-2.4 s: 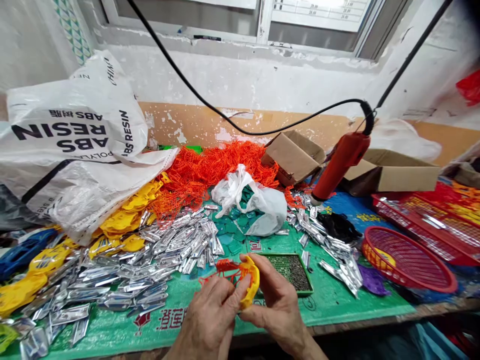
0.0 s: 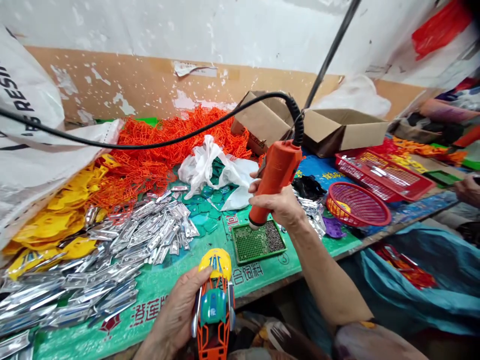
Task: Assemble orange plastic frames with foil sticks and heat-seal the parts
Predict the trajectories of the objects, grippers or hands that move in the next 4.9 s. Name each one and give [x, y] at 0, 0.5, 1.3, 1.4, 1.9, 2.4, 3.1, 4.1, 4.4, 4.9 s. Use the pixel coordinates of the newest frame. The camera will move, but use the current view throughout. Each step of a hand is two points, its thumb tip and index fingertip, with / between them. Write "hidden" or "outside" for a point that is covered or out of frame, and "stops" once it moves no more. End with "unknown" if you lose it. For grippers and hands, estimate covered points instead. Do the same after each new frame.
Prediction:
red electric screwdriver: [275, 180] [284, 186] [284, 187] [296, 183] [290, 199] [273, 204] [273, 208] [297, 191] [289, 192] [285, 195]
orange toy car with yellow hood: [215, 304] [220, 305] [223, 302] [224, 301] [223, 304] [221, 305] [218, 304] [217, 303] [220, 302] [222, 302]
left hand: [218, 269]/[221, 273] [224, 269]/[228, 271] [228, 269]/[229, 272] [228, 268]/[230, 271] [226, 270]/[227, 276] [224, 271]/[226, 274] [223, 271]/[223, 282] [220, 272]/[223, 271] [223, 269]/[226, 271] [225, 270]/[229, 273]
right hand: [250, 199]/[253, 179] [255, 198]/[261, 188] [258, 199]/[264, 196] [263, 196]/[269, 195] [246, 225]/[254, 199] [237, 227]/[242, 210] [227, 234]/[232, 234] [265, 203]/[271, 203] [261, 204]/[268, 203] [258, 205]/[264, 205]

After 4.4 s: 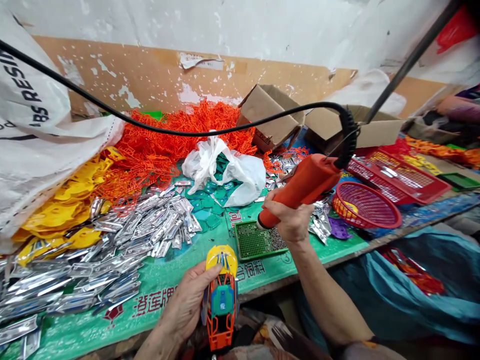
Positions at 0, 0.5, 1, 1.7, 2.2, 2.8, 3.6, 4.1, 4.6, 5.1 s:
red electric screwdriver: [299, 189] [294, 191] [302, 186] [307, 204] [304, 206] [291, 219] [306, 186] [303, 187] [304, 187] [299, 186]
orange toy car with yellow hood: [221, 297] [223, 298] [220, 293] [222, 292] [223, 292] [221, 294] [221, 308] [225, 308] [225, 304] [224, 297]
left hand: [225, 265]/[229, 267] [228, 265]/[231, 269] [225, 261]/[226, 262] [223, 259]/[227, 260] [226, 259]/[228, 260] [225, 260]/[227, 261] [230, 273]/[235, 278] [227, 269]/[236, 280] [225, 266]/[233, 272] [222, 265]/[227, 270]
right hand: [266, 201]/[273, 200] [263, 201]/[270, 202] [268, 197]/[276, 197] [248, 233]/[254, 216] [245, 236]/[250, 223] [233, 245]/[241, 229] [272, 196]/[280, 198] [272, 197]/[280, 197] stops

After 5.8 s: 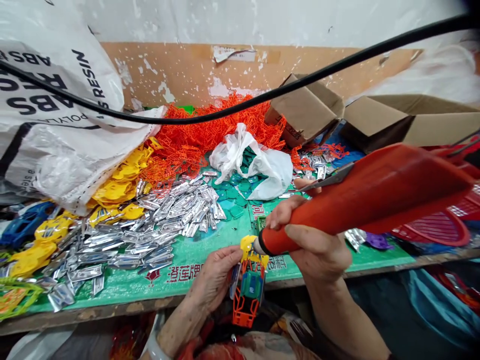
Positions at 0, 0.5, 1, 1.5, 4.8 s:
red electric screwdriver: [360, 198] [347, 201] [350, 214] [360, 208] [388, 123]
left hand: [246, 253]/[251, 253] [248, 251]/[253, 252] [249, 251]/[253, 252] [247, 253]/[249, 255] [105, 178]/[100, 173]
right hand: [283, 227]/[298, 196] [277, 228]/[291, 196] [265, 235]/[277, 211] [277, 233]/[288, 212] [252, 190]/[251, 185]

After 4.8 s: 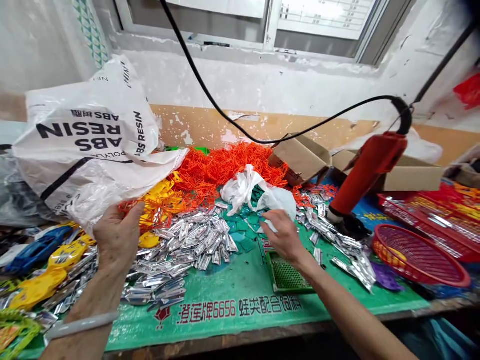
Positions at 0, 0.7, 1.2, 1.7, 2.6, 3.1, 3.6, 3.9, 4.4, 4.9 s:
red electric screwdriver: [367, 175] [367, 175] [367, 175] [367, 175] [367, 175] [367, 175] [367, 175] [341, 174] [328, 208] [330, 212]
orange plastic frame: [139, 213] [205, 275] [208, 282] [215, 284] [220, 289] [224, 292] [237, 301] [242, 306] [253, 307] [261, 306]
teal plastic window piece: [264, 222] [237, 248] [228, 276] [230, 282] [232, 289] [238, 293] [236, 296] [240, 299] [254, 301] [261, 302]
left hand: [146, 205]/[142, 200] [181, 261]/[186, 251] [218, 270]/[215, 266] [221, 273]/[218, 265] [228, 284]/[225, 273] [242, 292]/[238, 279] [239, 292]/[231, 278] [242, 297]/[235, 281] [258, 298]/[248, 281] [267, 298]/[256, 282]
right hand: [265, 222]/[264, 217] [239, 239]/[236, 237] [228, 286]/[218, 276] [233, 291]/[224, 272] [233, 299]/[225, 282] [238, 304]/[232, 278] [375, 200]/[382, 174] [328, 178]/[331, 163] [303, 221]/[307, 219] [305, 220]/[309, 217]

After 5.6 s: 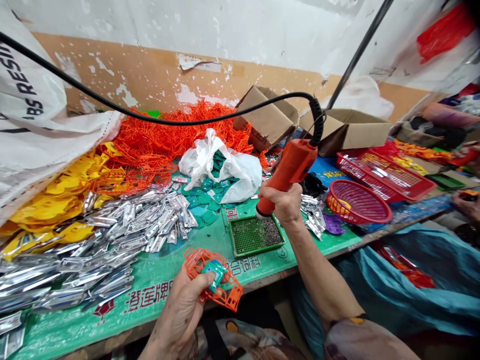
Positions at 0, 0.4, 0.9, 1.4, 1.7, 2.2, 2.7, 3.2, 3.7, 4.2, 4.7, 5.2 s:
red electric screwdriver: [287, 176] [287, 176] [316, 186] [288, 208] [290, 208] [293, 210] [274, 209] [314, 176] [295, 179] [291, 181] [289, 180] [320, 175]
left hand: [218, 269]/[212, 256] [218, 269]/[212, 256] [220, 272]/[217, 262] [222, 274]/[217, 259] [222, 276]/[219, 259] [223, 276]/[218, 260] [225, 277]/[220, 258] [222, 273]/[220, 264] [222, 275]/[219, 274] [223, 273]/[217, 275] [223, 270]/[220, 265] [219, 266]/[217, 256]
right hand: [260, 188]/[265, 186] [259, 189]/[265, 189] [269, 215]/[277, 198] [228, 247]/[241, 201] [226, 249]/[238, 201] [215, 259]/[220, 238] [202, 270]/[217, 272] [273, 192]/[280, 191] [263, 191]/[267, 191] [261, 191]/[266, 192] [259, 192]/[264, 193] [275, 195]/[281, 191]

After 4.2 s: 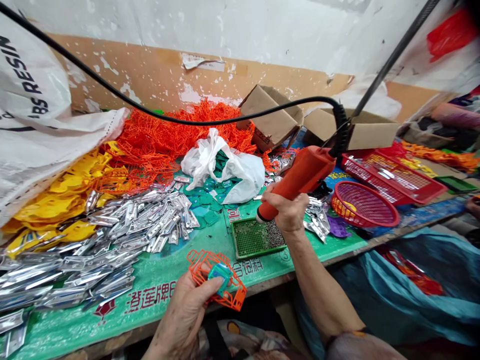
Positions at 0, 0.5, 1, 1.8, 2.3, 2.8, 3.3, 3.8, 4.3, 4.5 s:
red electric screwdriver: [296, 182] [294, 182] [330, 177] [315, 209] [316, 210] [301, 210] [330, 179] [298, 179] stops
teal plastic window piece: [220, 277] [219, 275] [216, 270] [213, 271] [212, 272] [211, 274] [212, 272] stops
left hand: [225, 276]/[219, 278] [224, 273]/[222, 267] [221, 268]/[219, 258] [218, 269]/[217, 256] [217, 270]/[215, 261] [217, 271]/[215, 260] [219, 270]/[217, 259] stops
right hand: [265, 193]/[270, 193] [263, 193]/[268, 195] [279, 198]/[286, 193] [246, 245]/[259, 209] [246, 246]/[258, 207] [237, 248]/[243, 218] [274, 197]/[280, 197] [267, 191]/[272, 191] stops

